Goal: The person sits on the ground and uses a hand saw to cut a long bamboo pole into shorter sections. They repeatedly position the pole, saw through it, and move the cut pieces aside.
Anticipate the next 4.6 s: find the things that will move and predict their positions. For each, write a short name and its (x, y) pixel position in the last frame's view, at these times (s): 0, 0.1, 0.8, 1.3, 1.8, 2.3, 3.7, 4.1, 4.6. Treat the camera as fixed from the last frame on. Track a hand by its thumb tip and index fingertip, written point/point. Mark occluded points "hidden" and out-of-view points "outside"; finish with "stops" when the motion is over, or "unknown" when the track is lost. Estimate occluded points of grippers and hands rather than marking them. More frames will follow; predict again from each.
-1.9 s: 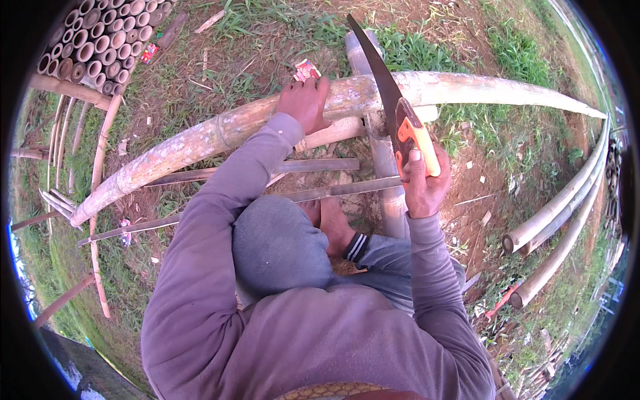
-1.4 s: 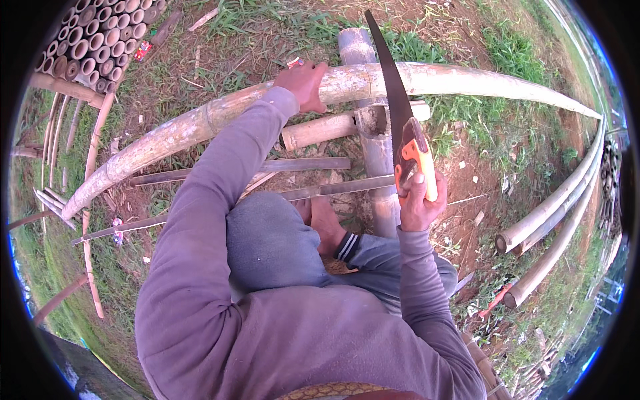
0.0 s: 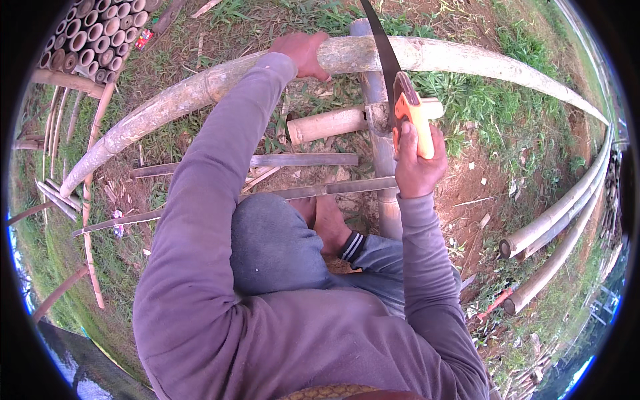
hand saw with orange handle: (398, 85) (397, 73) (401, 103) (391, 75) (412, 118) (411, 105) (500, 184) (457, 177) (455, 184)
long mottled bamboo pole: (350, 55) (355, 54) (353, 56) (348, 62) (357, 78) (360, 82) (357, 79) (336, 88) (364, 84)
left hand: (325, 78)/(322, 39) (324, 77)/(322, 38) (326, 80)/(324, 42) (325, 87)/(324, 49) (324, 105)/(320, 68) (324, 106)/(325, 66) (324, 104)/(323, 66) (329, 113)/(329, 69) (294, 97)/(293, 59)
right hand: (406, 131)/(412, 127) (402, 117)/(408, 114) (403, 144)/(411, 142) (411, 114)/(413, 117) (421, 170)/(435, 152) (412, 145)/(427, 128) (475, 230)/(499, 221) (429, 200)/(440, 178) (418, 197)/(427, 187)

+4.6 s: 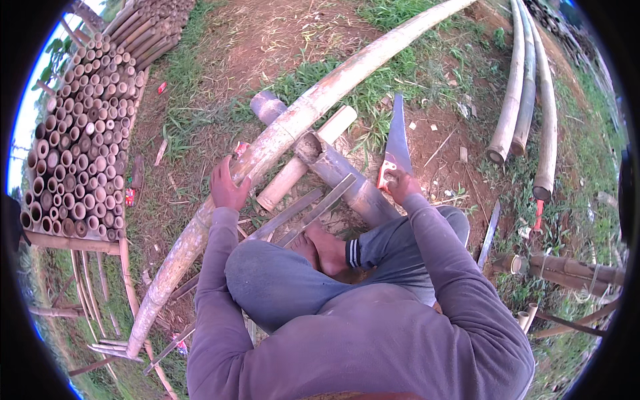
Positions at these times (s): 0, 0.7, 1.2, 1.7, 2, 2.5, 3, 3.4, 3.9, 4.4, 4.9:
long mottled bamboo pole: (275, 140) (303, 239) stops
short dark wooden block: (137, 172) (137, 172) (137, 172) (137, 172) (137, 172) (137, 172) (139, 174) (159, 158) (159, 161) (162, 181) (213, 124)
left hand: (247, 179)/(229, 156) (244, 281)/(238, 277) (169, 242)/(164, 242) (169, 237)/(153, 236) (180, 229)/(160, 241) (185, 220)/(162, 241) (185, 219)/(162, 241) (184, 219)/(162, 241) (184, 219)/(162, 241) (186, 225)/(162, 244) (181, 214)/(160, 224)
right hand: (388, 184)/(390, 172) (373, 178)/(373, 165) (248, 138)/(245, 122) (225, 126)/(225, 117) (231, 119)/(230, 111) (166, 161)/(155, 155) (150, 177)/(138, 172) (157, 150)/(171, 137) (161, 168)/(158, 147) (176, 184)/(171, 173) (273, 145)/(257, 110)

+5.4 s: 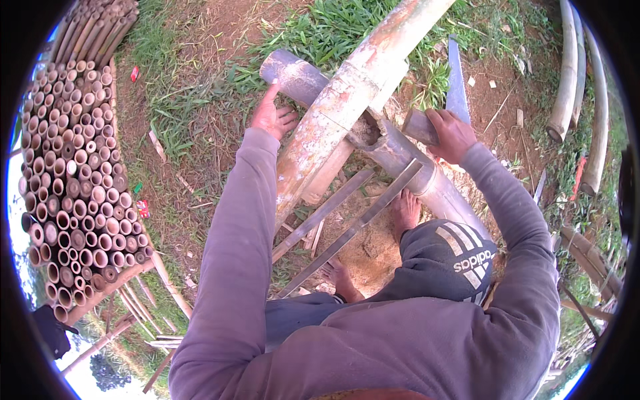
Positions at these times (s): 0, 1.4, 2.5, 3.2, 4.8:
long mottled bamboo pole: (332, 115) (332, 115) (332, 115) (322, 140) (328, 164)
gray bamboo support with cross peg: (388, 148) (403, 155) (383, 153) stops
short dark wooden block: (425, 128) hidden hidden (353, 184) (353, 184)
left hand: (275, 81)/(272, 99) (255, 67)/(276, 69) (272, 110)/(265, 109) (294, 239)/(261, 215) (313, 228)/(287, 204)
right hand: (432, 147)/(427, 112) (392, 142)/(382, 117) (435, 133)/(433, 117) (430, 114)/(434, 103) (415, 117)/(411, 118)

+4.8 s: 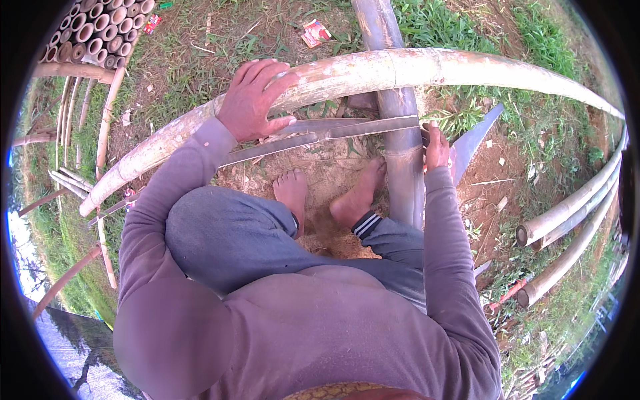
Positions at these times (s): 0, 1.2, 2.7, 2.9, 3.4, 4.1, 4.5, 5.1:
long mottled bamboo pole: (355, 74) (363, 80) (363, 80) (363, 80) (363, 80) (363, 80) (363, 80) (312, 92)
gray bamboo support with cross peg: (398, 105) (398, 105) (392, 60) (391, 58) (395, 64) (394, 72) (399, 120) (399, 120)
short dark wooden block: (363, 101) hidden hidden (368, 100) (366, 88) (371, 73) hidden hidden
left hand: (288, 118)/(294, 73) (332, 86)/(336, 84) (349, 102)/(366, 93) (362, 107)/(372, 101) (355, 91)/(375, 81) (356, 73)/(370, 55) (273, 95)/(279, 59) (242, 142)/(248, 87)
right hand: (433, 122)/(425, 125) (429, 107)/(417, 119) (395, 12)/(395, 27) (396, 11)/(395, 26) (401, 11)/(405, 28) (392, 13)/(397, 24) (479, 131)/(487, 121) (436, 177)/(443, 164)

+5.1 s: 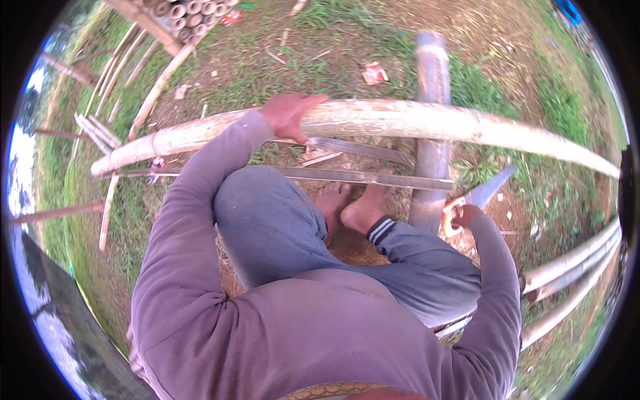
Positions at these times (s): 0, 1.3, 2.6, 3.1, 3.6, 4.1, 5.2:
hand saw with orange handle: (478, 197) (524, 226) (423, 169) (423, 139) (420, 143) (417, 167) (421, 162)
long mottled bamboo pole: (380, 118) (396, 119) (378, 119) (378, 119) (381, 119) (378, 116) (383, 119)
left hand: (305, 141)/(328, 98) (293, 138)/(305, 95) (310, 137)/(320, 98) (312, 133)/(321, 94) (306, 134)/(315, 93) (306, 132)/(314, 91) (307, 135)/(317, 96)
right hand: (449, 225)/(456, 217) (515, 252)/(509, 252) (422, 218)/(441, 204) (424, 191)/(439, 178) (417, 192)/(436, 178) (413, 224)/(435, 209) (419, 213)/(437, 199)

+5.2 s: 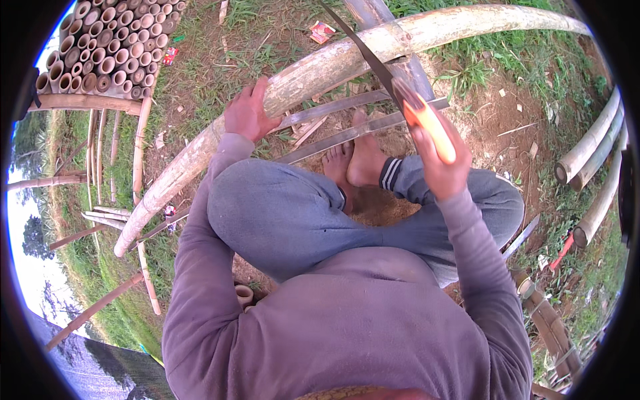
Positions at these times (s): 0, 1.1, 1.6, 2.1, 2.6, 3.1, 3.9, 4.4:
hand saw with orange handle: (390, 80) (358, 34) (360, 41) (368, 56) (370, 64) (376, 70) stops
right hand: (415, 131)/(426, 108) (377, 70)/(387, 57) (385, 79)/(394, 66) (388, 94)/(399, 78) (392, 105)/(400, 88) (398, 111)/(406, 94) (405, 112)/(412, 111) (407, 112)/(411, 117)

